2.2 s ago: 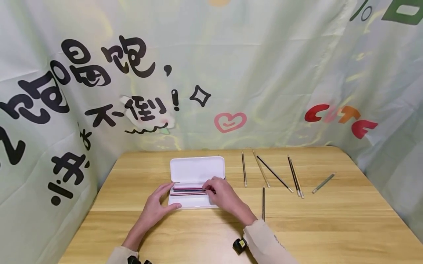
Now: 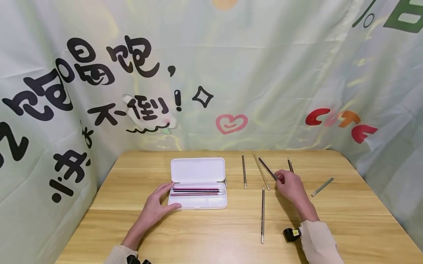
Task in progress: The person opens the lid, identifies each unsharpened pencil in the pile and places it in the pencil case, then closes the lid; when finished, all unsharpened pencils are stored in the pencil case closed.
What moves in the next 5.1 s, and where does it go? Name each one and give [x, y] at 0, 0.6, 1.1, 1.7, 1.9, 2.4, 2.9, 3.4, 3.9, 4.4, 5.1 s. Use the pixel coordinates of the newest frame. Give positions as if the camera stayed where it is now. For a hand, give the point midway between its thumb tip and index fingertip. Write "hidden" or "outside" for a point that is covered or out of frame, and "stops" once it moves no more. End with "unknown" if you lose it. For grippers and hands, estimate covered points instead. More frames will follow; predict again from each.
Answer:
white hinged pencil case: [198, 183] [198, 183] [198, 183] [198, 183] [198, 183] [198, 183] [198, 183] [198, 183] [198, 183] [198, 185] [197, 194]
dark unsharpened pencil: [273, 175] [264, 168] [248, 174] [237, 177] [224, 182] [202, 184] [196, 187] [196, 188] [196, 188] [196, 188] hidden
right hand: [280, 179] [276, 174] [262, 177] [252, 181] [241, 185] [218, 185] [211, 186] [211, 187] [228, 163] [229, 164] [226, 189]

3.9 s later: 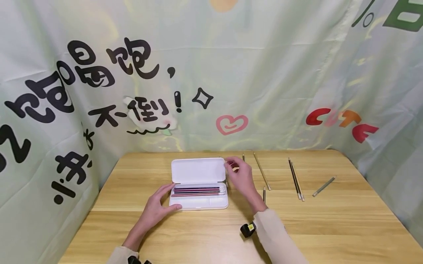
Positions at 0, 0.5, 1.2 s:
white hinged pencil case: [199, 184] [198, 185] [198, 195]
right hand: [228, 163] [230, 164] [227, 189]

